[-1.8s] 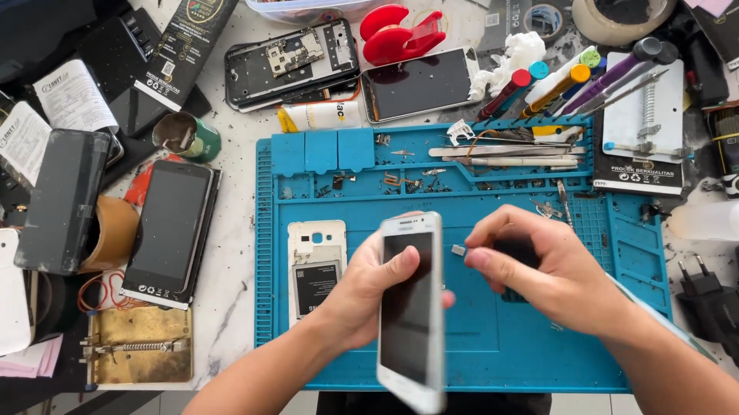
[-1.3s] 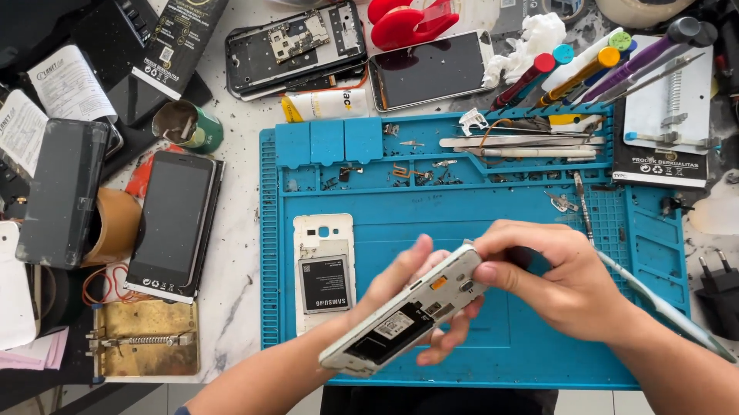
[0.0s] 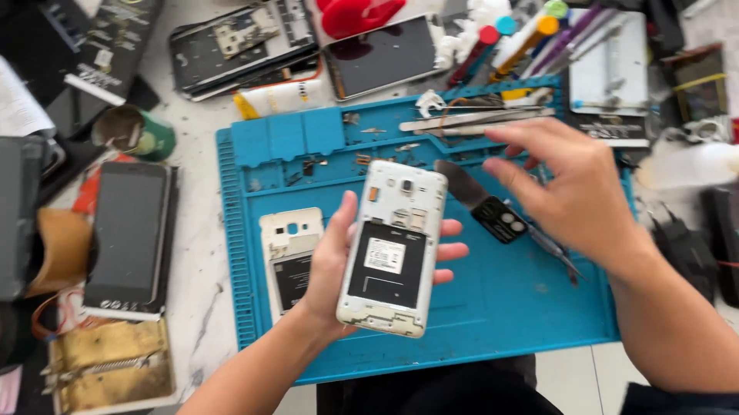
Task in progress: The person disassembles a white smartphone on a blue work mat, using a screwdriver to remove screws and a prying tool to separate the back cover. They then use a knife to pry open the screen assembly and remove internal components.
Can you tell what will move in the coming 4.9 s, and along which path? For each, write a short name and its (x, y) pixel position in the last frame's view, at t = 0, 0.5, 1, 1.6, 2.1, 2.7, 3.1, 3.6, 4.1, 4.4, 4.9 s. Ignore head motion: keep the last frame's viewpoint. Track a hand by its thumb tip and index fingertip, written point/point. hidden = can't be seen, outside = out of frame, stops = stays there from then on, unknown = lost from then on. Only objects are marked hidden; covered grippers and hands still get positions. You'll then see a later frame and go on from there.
thin double-ended metal pry knife: (554, 193) (554, 193) (554, 193) (673, 196) (695, 225) (631, 207) (598, 195) (634, 191) (625, 227) (613, 238) (608, 240)
green and white toothbrush: hidden (605, 248) (591, 230) (616, 235) stops
grey precision screwdriver: (543, 239) (543, 239) (543, 239) (543, 239) (543, 239) (543, 239) (543, 239) (597, 218) (585, 216) (580, 215) (570, 210)
left hand: (355, 195)/(438, 198) (380, 210)/(419, 189) (384, 217)/(416, 190) (388, 216)/(414, 189) (388, 215)/(419, 192) (383, 213)/(416, 188) stops
right hand: (489, 165)/(488, 136) (591, 237)/(590, 228) (562, 226)/(562, 210) (632, 208)/(638, 198) (611, 245)/(609, 226) (591, 249)/(592, 241) (581, 243)/(583, 237) (591, 238)/(614, 241) (587, 261)/(617, 264) (572, 266)/(603, 274) (566, 259)/(599, 275)

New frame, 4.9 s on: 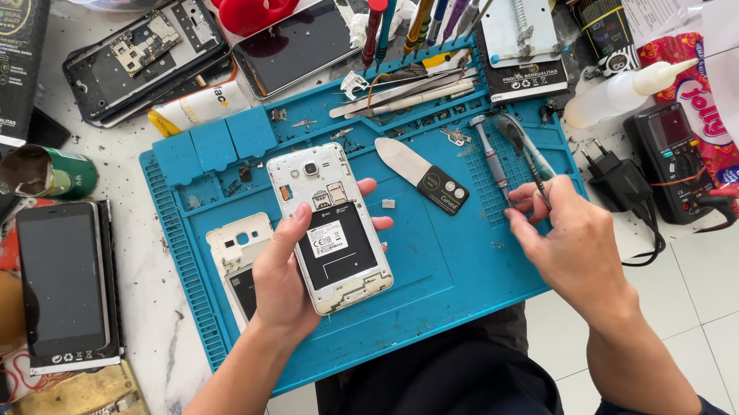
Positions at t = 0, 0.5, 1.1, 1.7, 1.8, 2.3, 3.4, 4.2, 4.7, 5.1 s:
white Samsung smartphone: (329, 228) (329, 227) (337, 229) (355, 236) (355, 236) (357, 235) (354, 234) (330, 218) (332, 225) (332, 232)
thin double-ended metal pry knife: (539, 184) (532, 196) (606, 221) (478, 274) (483, 267) (421, 251) (422, 254) (423, 260) (423, 269) (413, 268)
left hand: (304, 207)/(347, 172) (304, 206)/(346, 171) (337, 233)/(358, 174) (337, 250)/(374, 186) (339, 252)/(374, 185) (360, 238)/(368, 189) (359, 230)/(370, 198) (353, 256)/(350, 183) (377, 259)/(334, 188) (378, 260)/(301, 181)
right hand: (513, 212)/(543, 220) (517, 207)/(536, 219) (570, 222)/(574, 241) (506, 279)/(476, 261) (492, 275)/(463, 263) (426, 265)/(396, 235) (415, 256)/(395, 237) (426, 268)/(402, 236) (419, 272)/(395, 234) (411, 276)/(390, 232)

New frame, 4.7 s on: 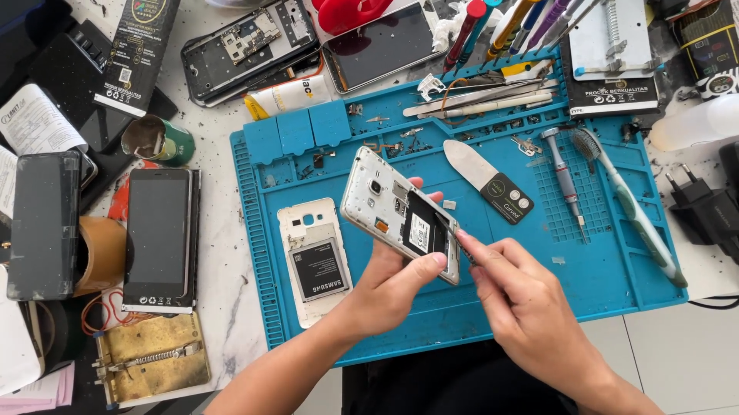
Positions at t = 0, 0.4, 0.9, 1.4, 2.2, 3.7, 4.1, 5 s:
white Samsung smartphone: (401, 216) (400, 222) (402, 251) (405, 249) (395, 244) (395, 240) (408, 259) (426, 265)
thin double-ended metal pry knife: (482, 271) (471, 268) (463, 265) (471, 254) (466, 271) (524, 241) (534, 213) (641, 209)
left hand: (440, 253)/(406, 181) (442, 255)/(377, 171) (446, 253)/(402, 215) (440, 256)/(399, 216) (437, 245)/(388, 216) (430, 263)/(376, 214) (446, 286)/(404, 233) (472, 276)/(419, 249)
right hand: (477, 273)/(457, 233) (469, 276)/(453, 230) (455, 264)/(440, 226) (461, 249)/(433, 218) (460, 276)/(432, 230) (519, 247)/(515, 268) (478, 243)/(526, 254) (634, 240)/(601, 212)

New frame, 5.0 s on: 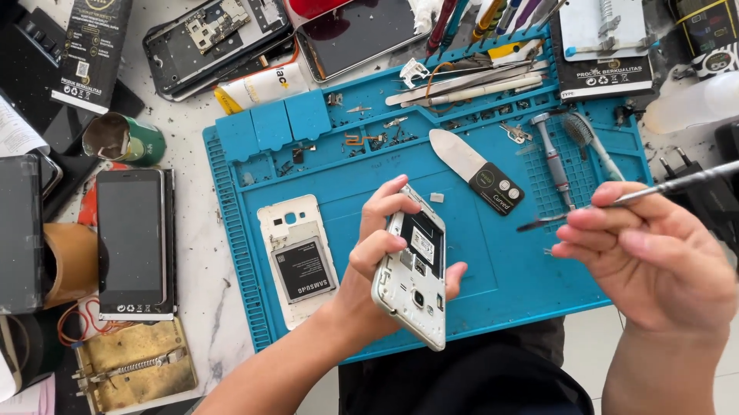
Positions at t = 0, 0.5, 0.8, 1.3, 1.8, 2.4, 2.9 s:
white Samsung smartphone: (411, 265) (428, 271) (430, 273) (430, 272) (421, 269) (408, 265) (412, 266)
thin double-ended metal pry knife: (635, 197) (571, 292) (534, 298) (499, 324) (499, 322) (542, 280) (552, 309)
left hand: (461, 273)/(403, 250) (469, 273)/(412, 262) (471, 278)/(409, 261) (445, 264)/(406, 258) (435, 262)/(399, 256) (456, 259)/(388, 246) (456, 259)/(392, 248)
right hand: (628, 230)/(594, 202) (509, 274)/(530, 272) (487, 281)/(508, 284) (475, 295)/(475, 279) (476, 295)/(467, 262) (488, 264)/(487, 266) (496, 284)/(511, 285)

